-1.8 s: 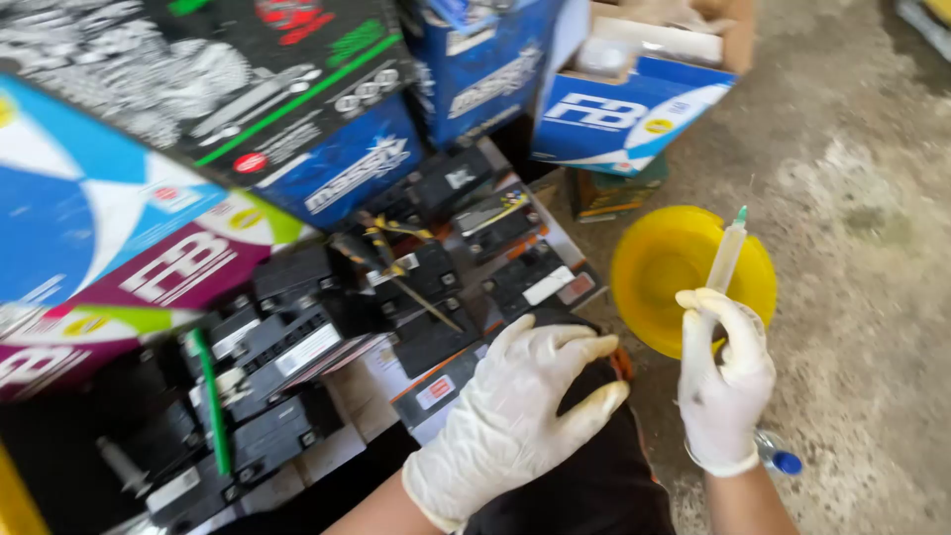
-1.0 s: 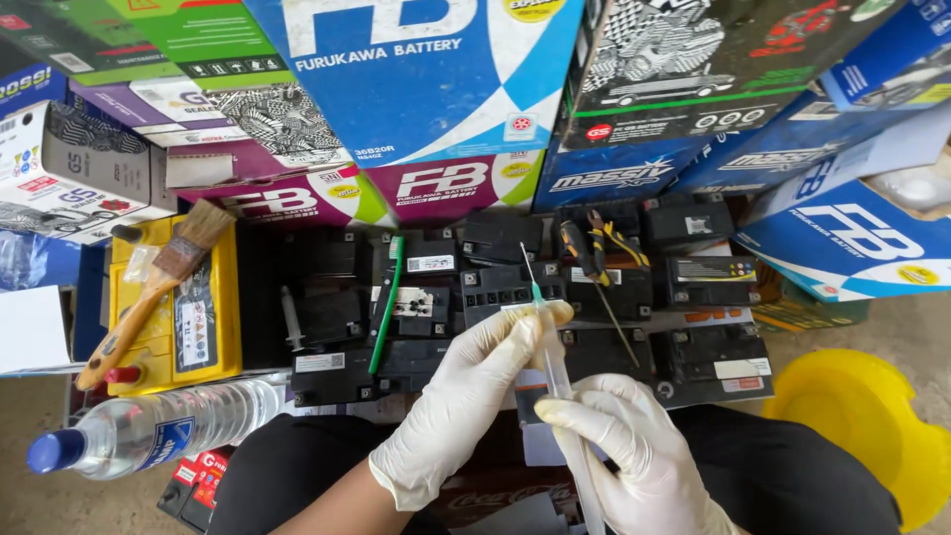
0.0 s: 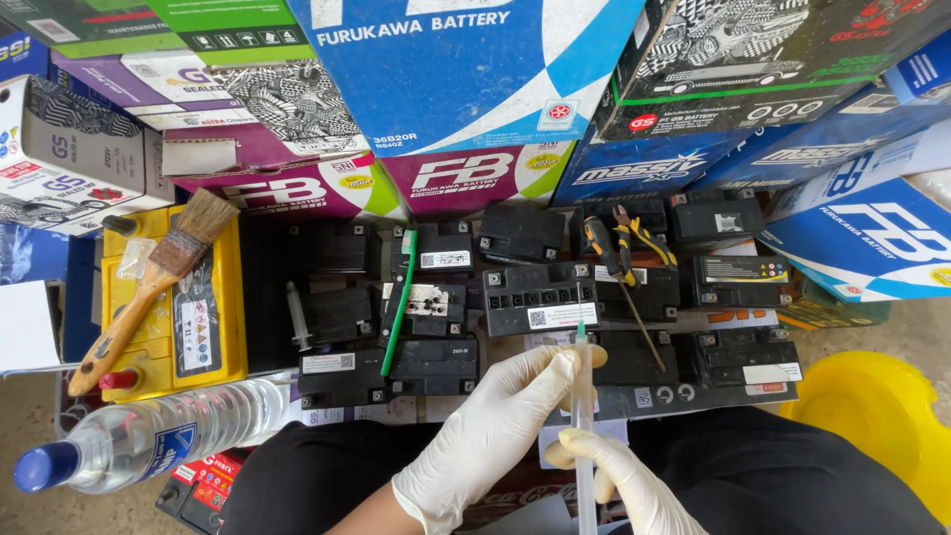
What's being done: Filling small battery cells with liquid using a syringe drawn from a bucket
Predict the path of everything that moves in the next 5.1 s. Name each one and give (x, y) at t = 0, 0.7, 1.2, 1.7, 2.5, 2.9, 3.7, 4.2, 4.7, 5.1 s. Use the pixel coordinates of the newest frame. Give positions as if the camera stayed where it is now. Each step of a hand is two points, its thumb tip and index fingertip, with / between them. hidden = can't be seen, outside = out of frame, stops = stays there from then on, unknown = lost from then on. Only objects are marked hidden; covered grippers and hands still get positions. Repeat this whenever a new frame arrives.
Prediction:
large clear syringe with green needle hub: (584, 419) (596, 416) (613, 404) (684, 321) (693, 341) (690, 340) (685, 341) (684, 336) stops
left hand: (571, 352)/(595, 401) (527, 327)/(543, 310) (487, 269)/(498, 249) (493, 233)/(531, 250) (484, 233)/(537, 252) (482, 234)/(535, 252) (485, 239)/(532, 252) stops
right hand: outside/(563, 431) outside/(580, 432) (624, 476)/(612, 399) (798, 350)/(652, 294) (838, 367)/(659, 315) (845, 365)/(671, 316) (834, 373)/(671, 320) (830, 362)/(674, 316) (820, 356)/(678, 311) (818, 377)/(663, 306)

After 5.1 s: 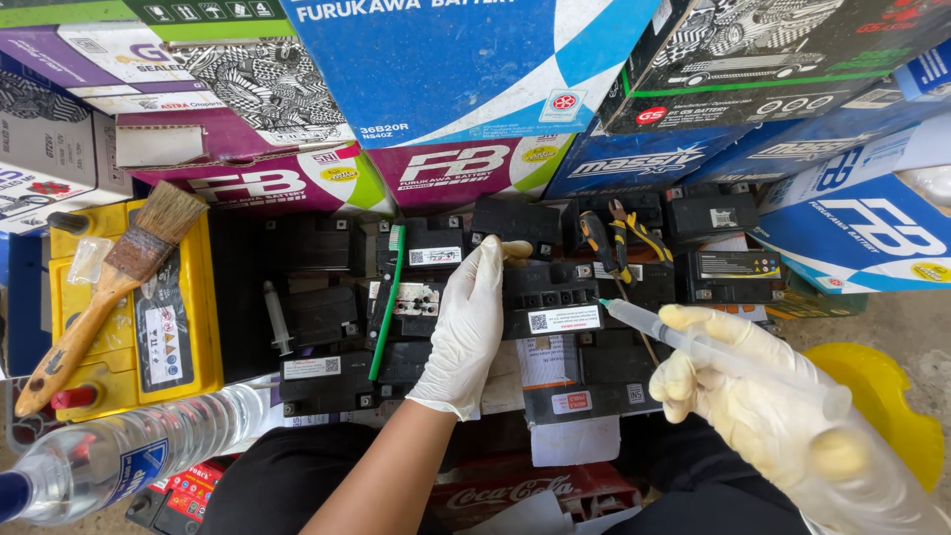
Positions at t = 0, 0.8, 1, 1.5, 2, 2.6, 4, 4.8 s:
large clear syringe with green needle hub: (701, 346) (695, 282) (708, 275) (699, 259) (681, 231) (679, 200) (672, 196) (686, 213)
left hand: (487, 237)/(532, 250) (492, 238)/(531, 249) (490, 239)/(530, 249) (491, 239)/(529, 247) (581, 261)/(594, 216) (647, 261)/(655, 225) (644, 263)/(640, 232) (646, 266)/(658, 228)
right hand: (866, 403)/(676, 312) (675, 269)/(645, 268) (698, 258)/(664, 259) (696, 240)/(662, 246) (678, 206)/(647, 211) (721, 163)/(686, 115) (758, 91)/(704, 74) (792, 127)/(725, 107)

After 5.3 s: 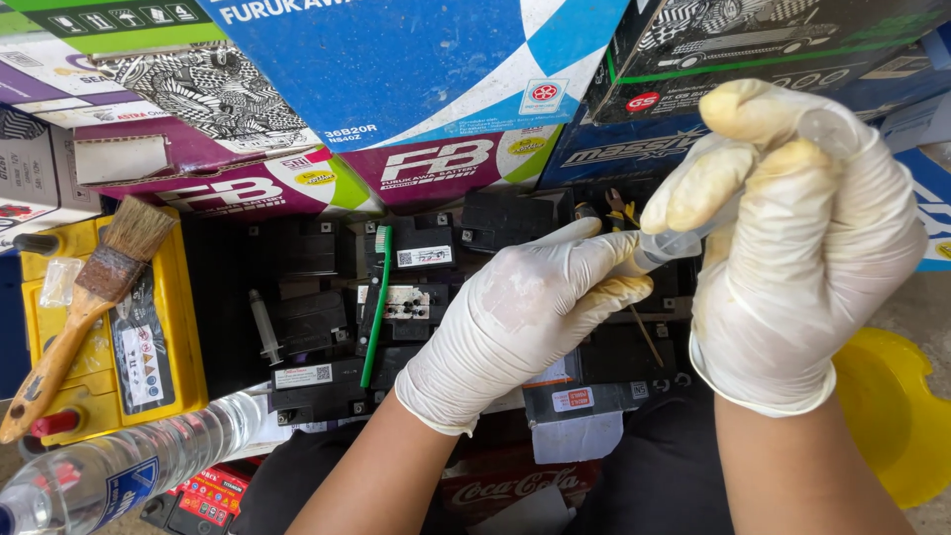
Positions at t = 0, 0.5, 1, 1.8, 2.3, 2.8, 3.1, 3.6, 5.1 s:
large clear syringe with green needle hub: (676, 239) (665, 247) (650, 253) (665, 251) (780, 325) (595, 470) (598, 459) (602, 464) (625, 433)
left hand: (643, 291)/(647, 253) (637, 290)/(630, 267) (617, 300)/(624, 274) (629, 301)/(643, 256) (519, 300)/(532, 233) (565, 412)/(616, 419) (586, 400)/(606, 477) (587, 385)/(634, 423) (493, 348)/(457, 287)
right hand: (801, 155)/(724, 107) (774, 167)/(698, 128) (732, 182)/(670, 150) (752, 193)/(698, 130) (828, 318)/(810, 279) outside/(589, 481) outside/(592, 485) outside/(503, 418) (662, 457)/(606, 401)

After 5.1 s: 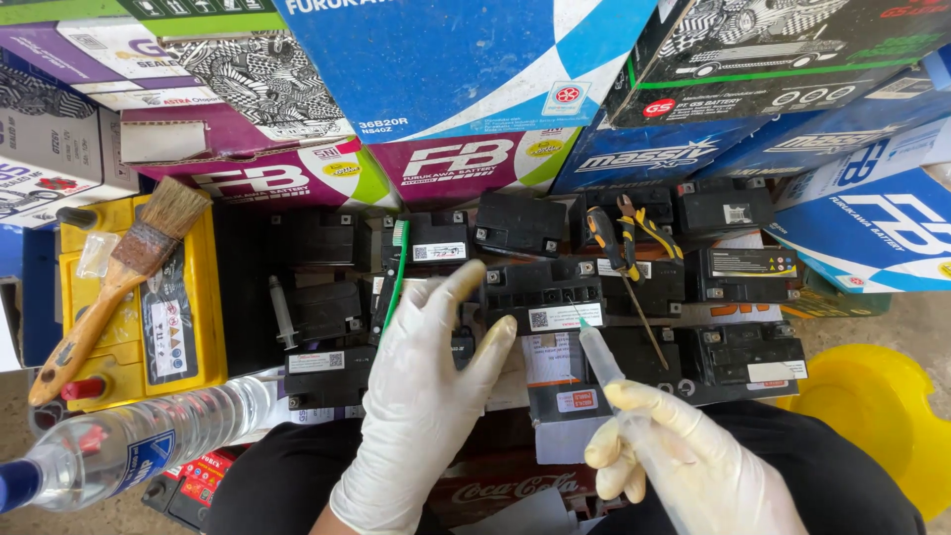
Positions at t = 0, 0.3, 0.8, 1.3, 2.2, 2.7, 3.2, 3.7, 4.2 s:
large clear syringe with green needle hub: (630, 416) (652, 412) (651, 412) (647, 416) (650, 409) (652, 402) (652, 399) (648, 396) (638, 385)
right hand: (665, 439)/(612, 385) (675, 437)/(630, 376) (681, 440)/(629, 379) (758, 526)/(632, 379) (766, 502)/(646, 370) (769, 487)/(649, 371) (758, 486)/(650, 368) (735, 475)/(643, 368) (710, 451)/(636, 360)

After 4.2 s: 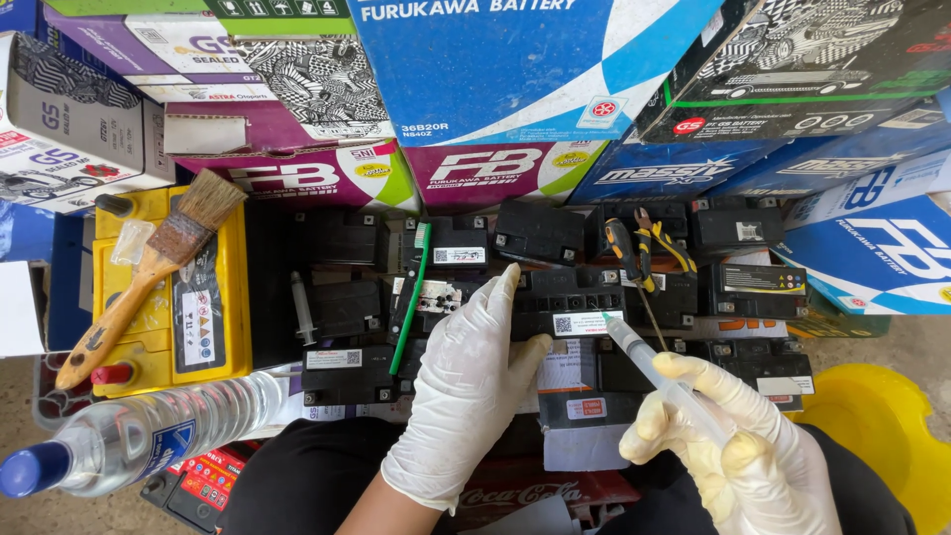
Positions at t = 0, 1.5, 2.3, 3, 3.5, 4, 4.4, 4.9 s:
large clear syringe with green needle hub: (669, 386) (650, 385) (648, 383) (649, 384) (649, 383) (655, 370) (690, 323) (725, 236)
right hand: (746, 449)/(663, 364) (702, 455)/(641, 375) (685, 441)/(636, 377) (678, 421)/(639, 378) (680, 419)/(640, 382) (687, 404)/(653, 366) (719, 351)/(706, 297) (815, 168)/(783, 105)

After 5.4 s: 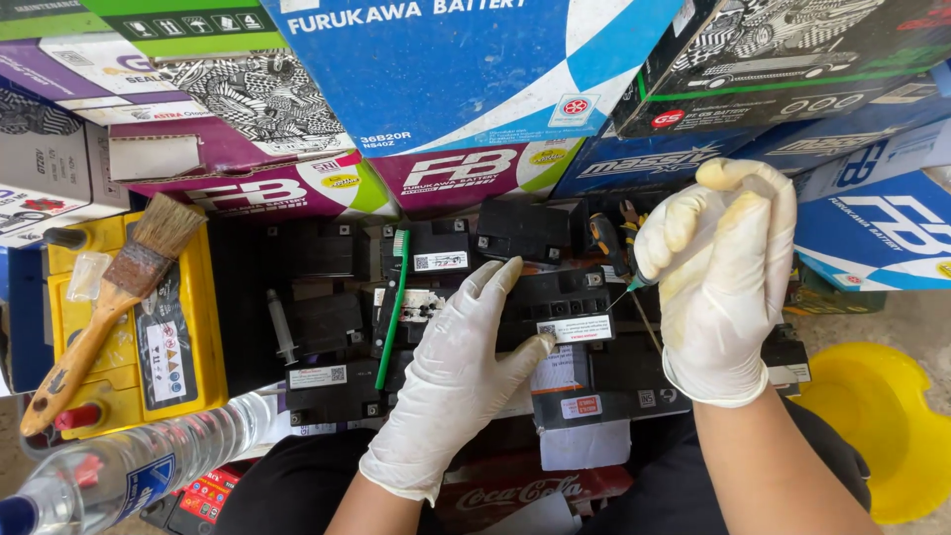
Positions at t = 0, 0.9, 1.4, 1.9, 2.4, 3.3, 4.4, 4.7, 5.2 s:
large clear syringe with green needle hub: (676, 245) (669, 222) (653, 229) (607, 286) (700, 317) (659, 333) (628, 337) (660, 357) (652, 401)
right hand: (756, 205)/(715, 182) (689, 202)/(651, 199) (693, 205)/(654, 201) (611, 285)/(586, 263) (763, 327)/(760, 285) (692, 347)/(671, 303) (647, 342)/(619, 310) (692, 401)/(654, 351) (683, 447)/(626, 383)

